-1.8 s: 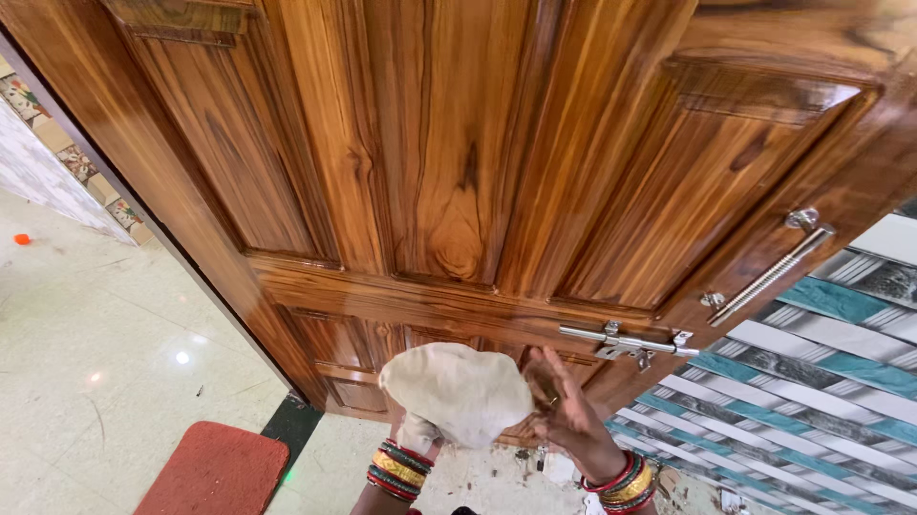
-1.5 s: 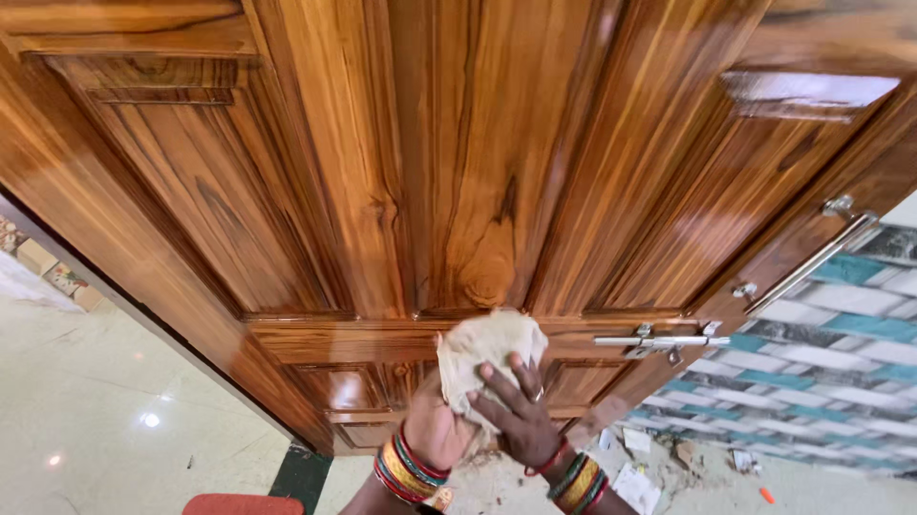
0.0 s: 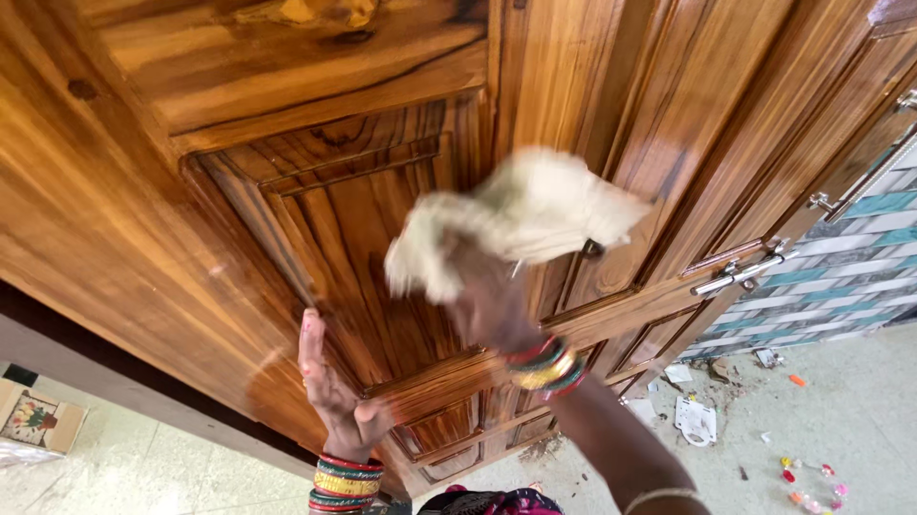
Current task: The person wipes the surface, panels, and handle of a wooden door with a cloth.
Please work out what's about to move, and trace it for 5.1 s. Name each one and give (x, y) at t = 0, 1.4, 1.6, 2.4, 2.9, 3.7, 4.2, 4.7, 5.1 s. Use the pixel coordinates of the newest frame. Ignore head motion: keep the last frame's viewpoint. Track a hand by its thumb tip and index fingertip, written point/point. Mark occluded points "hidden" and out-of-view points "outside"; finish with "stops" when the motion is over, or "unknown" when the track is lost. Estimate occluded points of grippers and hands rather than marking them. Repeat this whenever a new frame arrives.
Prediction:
beige cloth: (516, 217) (443, 395) (474, 359) (473, 386) (527, 348) (555, 319) (611, 280) (639, 242) (619, 224)
left hand: (370, 418)/(303, 369) (380, 427)/(349, 392) (394, 425)/(359, 394) (431, 421)/(415, 395) (456, 407)/(441, 377) (477, 385)/(472, 353) (497, 375)/(484, 348) (556, 347)/(544, 316) (598, 334)/(580, 285)
right hand: (447, 281)/(443, 247) (413, 433)/(408, 432) (442, 387)/(445, 373) (467, 386)/(476, 367) (501, 354)/(517, 333) (519, 328)/(525, 315) (564, 307)/(572, 287) (589, 260)/(613, 250) (589, 254)/(603, 224)

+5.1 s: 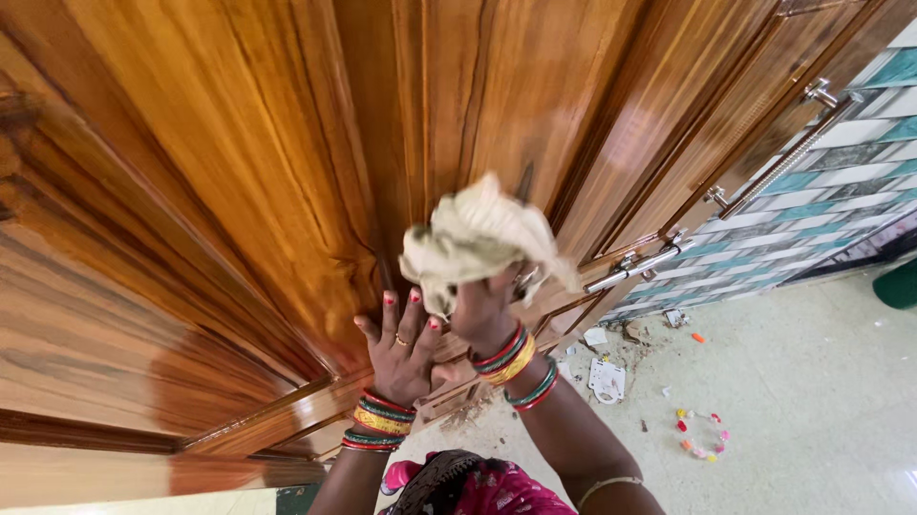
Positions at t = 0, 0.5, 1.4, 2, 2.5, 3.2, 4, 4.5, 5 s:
beige cloth: (477, 240) (441, 198) (545, 274) (650, 221) (659, 190) (711, 205) (671, 180) (683, 172) (910, 23)
left hand: (456, 369)/(436, 313) (464, 372)/(422, 315) (461, 380)/(440, 313) (515, 324)/(497, 280) (529, 279)/(511, 253) (525, 272)/(507, 249) (527, 279)/(512, 261) (553, 277)/(525, 249) (621, 245)/(593, 192)
right hand: (444, 277)/(458, 241) (403, 259)/(407, 226) (486, 297)/(530, 278) (583, 233)/(619, 220) (602, 209)/(637, 186) (660, 214)/(689, 203) (614, 178)/(633, 153) (656, 148)/(685, 119) (809, 34)/outside

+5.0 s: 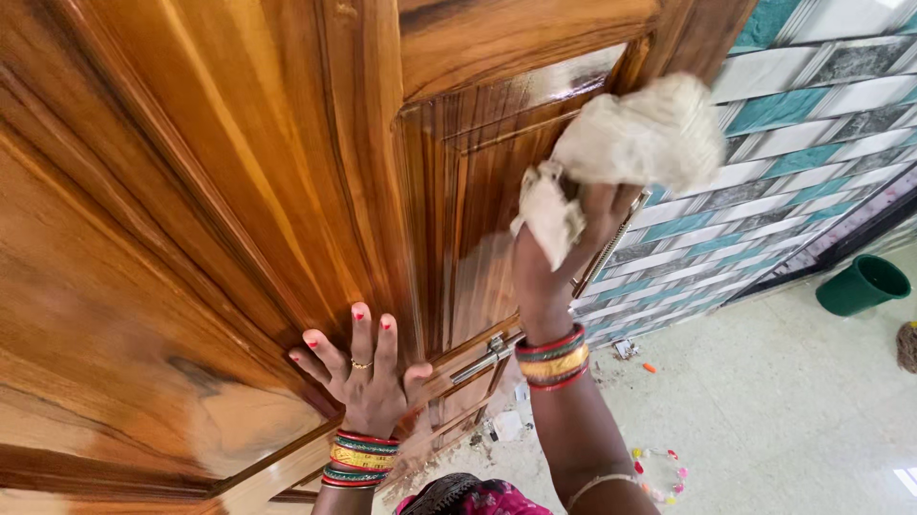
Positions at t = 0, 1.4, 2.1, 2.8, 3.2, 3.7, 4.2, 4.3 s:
beige cloth: (623, 150) (558, 300) (611, 279) (648, 213) (593, 155) (525, 270) (544, 302) (510, 348)
left hand: (426, 369)/(386, 314) (458, 348)/(433, 312) (483, 344)/(461, 314) (537, 312)/(533, 279) (520, 314)/(512, 298) (469, 352)/(459, 331) (489, 424)/(436, 375) (481, 421)/(443, 364)
right hand: (534, 159)/(578, 126) (502, 307)/(533, 289) (586, 276)/(601, 262) (615, 209)/(647, 189) (592, 196)/(596, 183) (504, 287)/(522, 254) (490, 317)/(497, 291) (481, 344)/(488, 321)

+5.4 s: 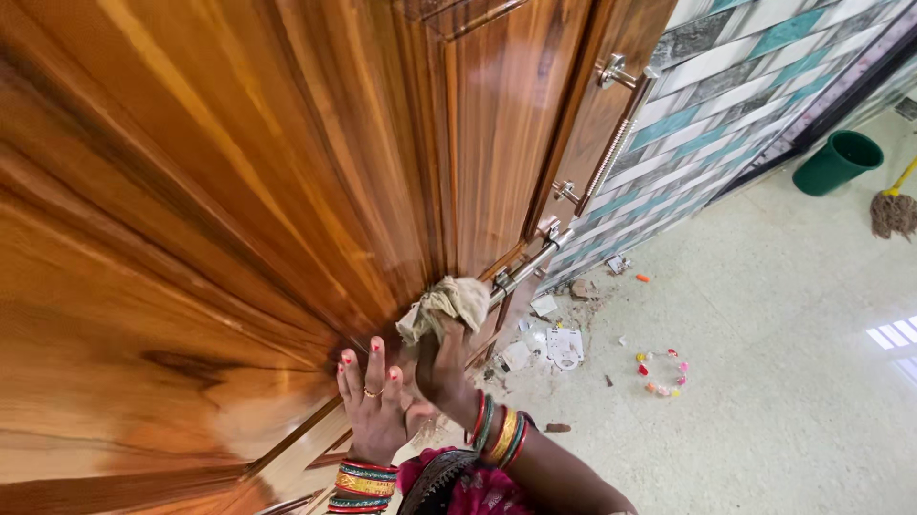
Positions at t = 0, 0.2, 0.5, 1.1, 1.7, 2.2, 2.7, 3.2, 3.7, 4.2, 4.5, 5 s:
beige cloth: (447, 308) (489, 215) (400, 361) (335, 420) outside outside outside (267, 424) (216, 441) outside outside outside
left hand: (423, 413)/(388, 370) (423, 404)/(388, 369) (400, 430)/(364, 395) (336, 495)/(287, 465) outside outside outside outside/(169, 480) outside outside outside outside
right hand: (428, 330)/(432, 306) (438, 281)/(437, 248) (394, 362)/(388, 340) (307, 445)/(312, 424) outside/(178, 491) outside outside (187, 477)/(215, 431) outside/(150, 455) outside outside outside

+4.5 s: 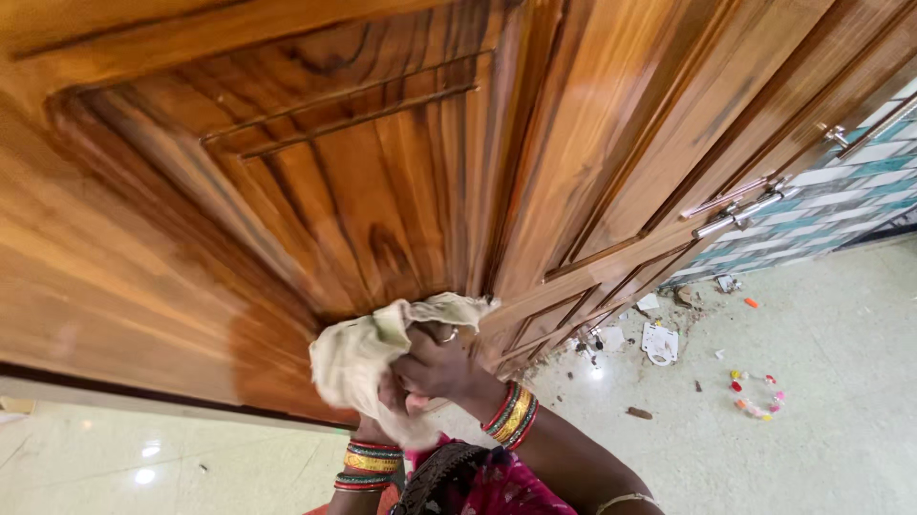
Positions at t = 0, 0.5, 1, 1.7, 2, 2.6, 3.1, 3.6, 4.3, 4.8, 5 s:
beige cloth: (372, 351) (259, 375) (289, 386) (373, 388) (477, 353) (433, 380) (489, 389) (477, 385) (525, 352) (504, 364) (531, 349)
left hand: (425, 398)/(392, 330) (294, 449)/(164, 463) (257, 418)/(164, 441) (373, 407)/(309, 400) (355, 409)/(296, 407) (381, 416)/(337, 412) (421, 409)/(394, 397) (443, 386)/(430, 376) (462, 363)/(469, 350) (467, 367)/(467, 355) (471, 363)/(471, 352)
right hand: (410, 352)/(398, 331) (271, 393)/(274, 361) (281, 413)/(277, 387) (369, 409)/(359, 386) (437, 357)/(453, 337) (433, 380)/(441, 359) (459, 392)/(454, 381) (462, 391)/(463, 378) (487, 370)/(497, 355) (504, 367)/(523, 358) (520, 354)/(547, 348)

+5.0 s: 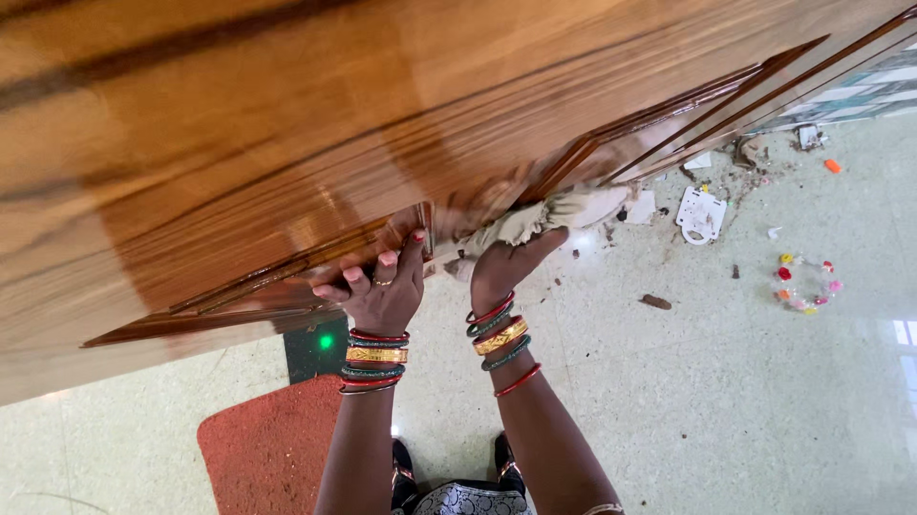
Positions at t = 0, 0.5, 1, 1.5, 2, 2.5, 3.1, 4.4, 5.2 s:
beige cloth: (542, 219) (622, 194) (684, 155) (744, 136) (782, 103) (762, 114) (725, 146) (834, 87) outside
left hand: (422, 242)/(419, 222) (427, 249)/(414, 231) (536, 186)/(551, 146) (650, 181)/(672, 121) (671, 183)/(676, 121) (666, 195)/(654, 137) (685, 158)/(675, 127) (748, 100)/(786, 52) (797, 89)/(832, 38)
right hand: (519, 228)/(574, 217) (545, 215)/(615, 203) (639, 176)/(672, 147) (684, 153)/(708, 135) (706, 149)/(768, 116) (739, 131)/(798, 103) (722, 141)/(743, 131) (823, 107)/(862, 69) outside

